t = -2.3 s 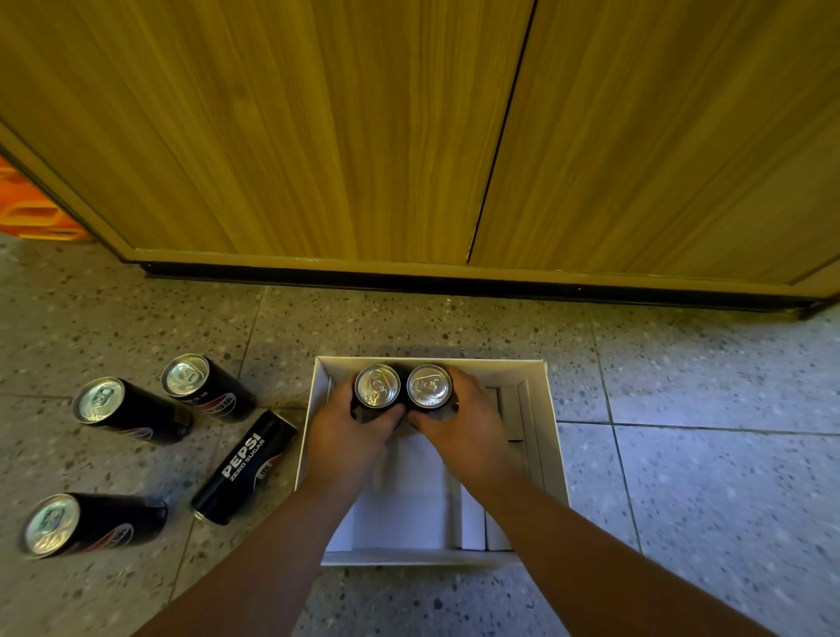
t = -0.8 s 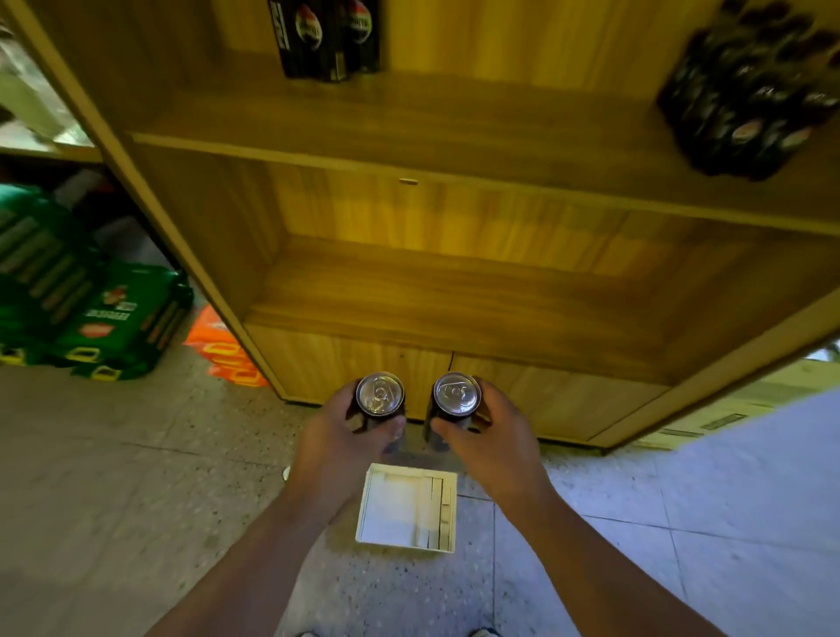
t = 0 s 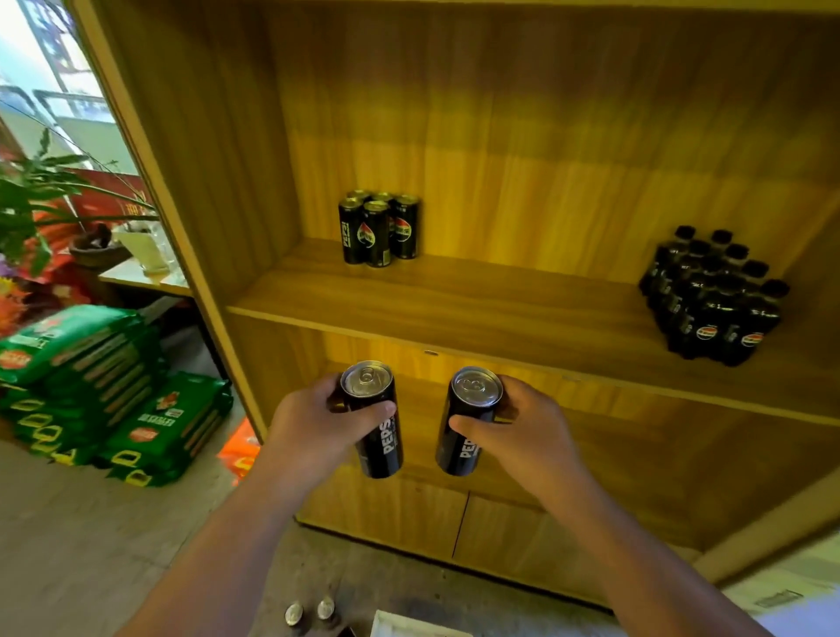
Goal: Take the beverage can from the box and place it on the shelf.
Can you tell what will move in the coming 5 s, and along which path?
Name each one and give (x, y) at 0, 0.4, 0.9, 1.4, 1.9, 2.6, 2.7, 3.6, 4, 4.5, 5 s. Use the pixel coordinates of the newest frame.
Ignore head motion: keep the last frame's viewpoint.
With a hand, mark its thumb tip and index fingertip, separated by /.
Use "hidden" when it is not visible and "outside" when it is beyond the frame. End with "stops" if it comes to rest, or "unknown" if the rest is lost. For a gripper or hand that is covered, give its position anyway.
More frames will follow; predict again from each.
black Pepsi can: (374, 419) (314, 286) (322, 234) (329, 230) (335, 227) (341, 233) (342, 229) (342, 229) (342, 229) (342, 229) hidden
black Pepsi can: (467, 420) (382, 298) (382, 236) (396, 233) (399, 228) (397, 229) (401, 227) (401, 227) (401, 227) (401, 227) hidden
left hand: (393, 405)/(370, 384) (330, 281)/(321, 265) (335, 229)/(331, 220) (343, 224)/(339, 217) (349, 226)/(344, 214) (349, 235)/(337, 221) (339, 238)/(340, 228) (343, 274)/(341, 248) (366, 329)/(355, 279) (326, 442)/(320, 386) (273, 567)/(272, 520)
right hand: (449, 424)/(472, 385) (368, 297)/(387, 278) (370, 229)/(392, 223) (385, 225)/(403, 220) (388, 220)/(402, 215) (386, 224)/(419, 220) (393, 235)/(432, 231) (400, 275)/(428, 244) (431, 344)/(453, 293) (360, 448)/(390, 396) (297, 568)/(321, 519)

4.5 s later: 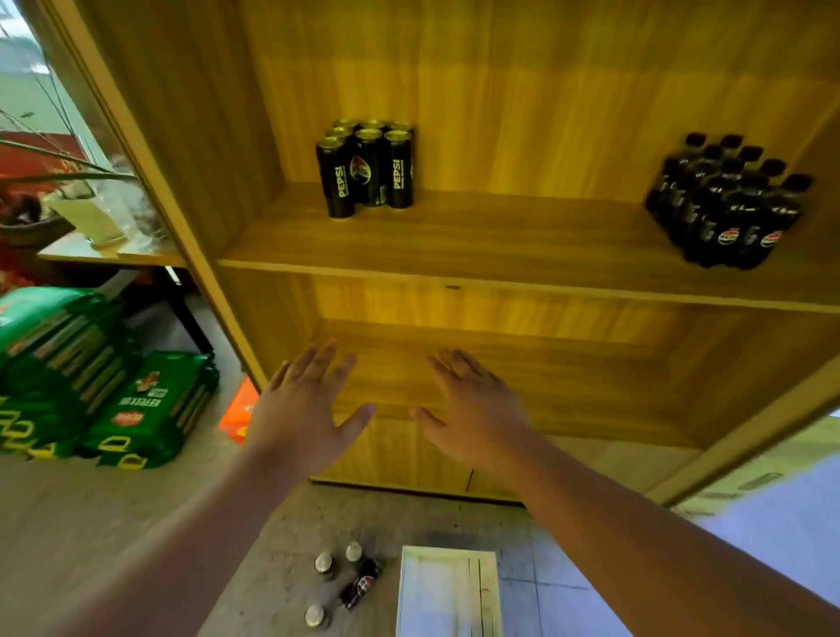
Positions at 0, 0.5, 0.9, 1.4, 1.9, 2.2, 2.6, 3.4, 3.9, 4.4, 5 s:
black Pepsi can: (318, 616) (318, 616) (318, 616) (318, 616) (318, 616) (311, 630) (313, 629) (318, 625) (329, 615) (336, 587) (331, 492)
black Pepsi can: (360, 584) (360, 584) (360, 584) (360, 584) (360, 584) (359, 596) (362, 596) (362, 593) (372, 589) (388, 573) (416, 472)
left hand: (376, 401)/(353, 346) (316, 540)/(304, 496) (317, 587)/(300, 553) (322, 623)/(300, 597) (328, 635)/(303, 618) (327, 635)/(311, 622) (329, 636)/(316, 622) (333, 626)/(319, 613) (343, 612)/(331, 604) (353, 591)/(340, 577) (364, 495)/(341, 464)
right hand: (411, 402)/(429, 346) (341, 536)/(355, 486) (346, 579)/(355, 543) (354, 600)/(366, 573) (357, 600)/(369, 583) (364, 590)/(372, 593) (354, 578)/(370, 585) (348, 597)/(361, 579) (359, 604)/(372, 577) (373, 588)/(382, 566) (386, 490)/(409, 446)

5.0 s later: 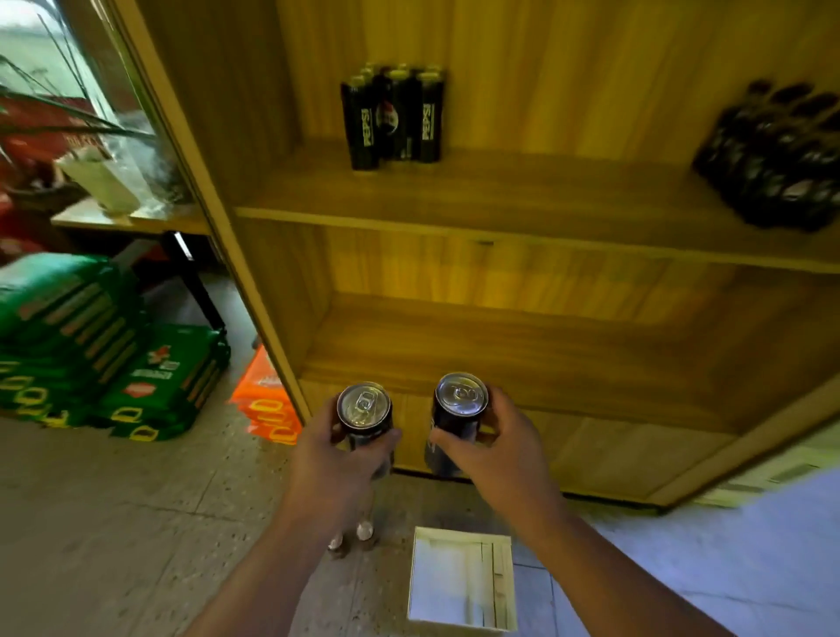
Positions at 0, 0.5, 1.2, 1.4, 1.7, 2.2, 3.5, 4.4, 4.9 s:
black Pepsi can: (367, 428) (432, 229) (366, 102) (368, 119) (382, 123) stops
black Pepsi can: (455, 422) (637, 224) (439, 92) (426, 107) (426, 117) (428, 120) (426, 102) stops
left hand: (402, 439)/(375, 402) (508, 201)/(415, 138) (392, 101)/(369, 63) (389, 118)/(368, 89) (401, 113)/(384, 102) (400, 115)/(383, 100) (331, 85)/(339, 99) (333, 119)/(331, 88) (337, 126)/(331, 89)
right hand: (428, 435)/(454, 388) (595, 230)/(627, 149) (417, 100)/(446, 63) (405, 108)/(433, 84) (406, 119)/(432, 97) (410, 122)/(434, 99) (407, 111)/(426, 88) (415, 153)/(426, 135) (365, 148)/(396, 138)

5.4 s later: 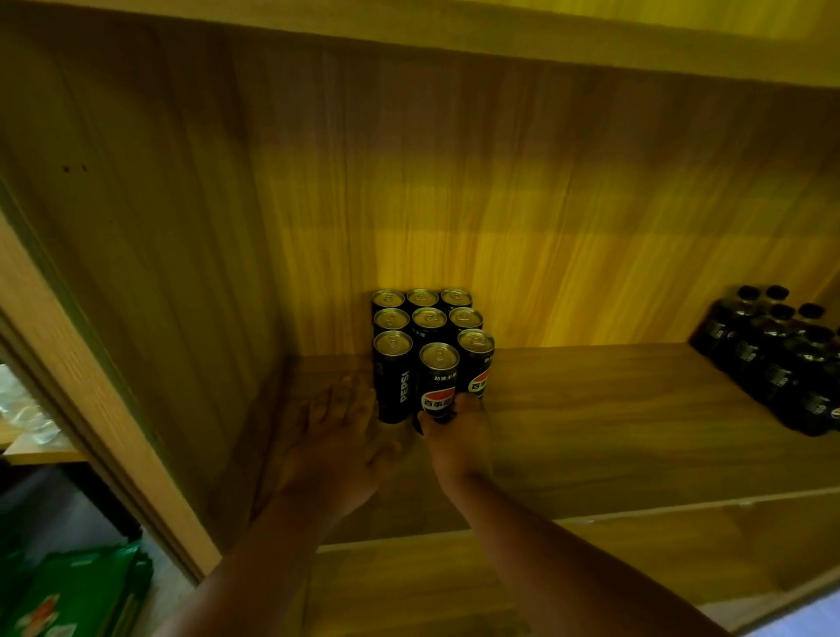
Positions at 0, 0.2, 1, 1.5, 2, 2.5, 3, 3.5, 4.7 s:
black Pepsi can: (437, 387) (433, 384) (426, 377) stops
left hand: (395, 434)/(369, 375) (404, 434)/(380, 377) (405, 441)/(379, 384) (460, 482)/(423, 410) outside/(544, 532) outside outside outside outside
right hand: (416, 411)/(442, 394) (416, 408)/(438, 395) (421, 414)/(434, 400) (474, 456)/(485, 400) (650, 608)/(627, 505) outside outside outside outside

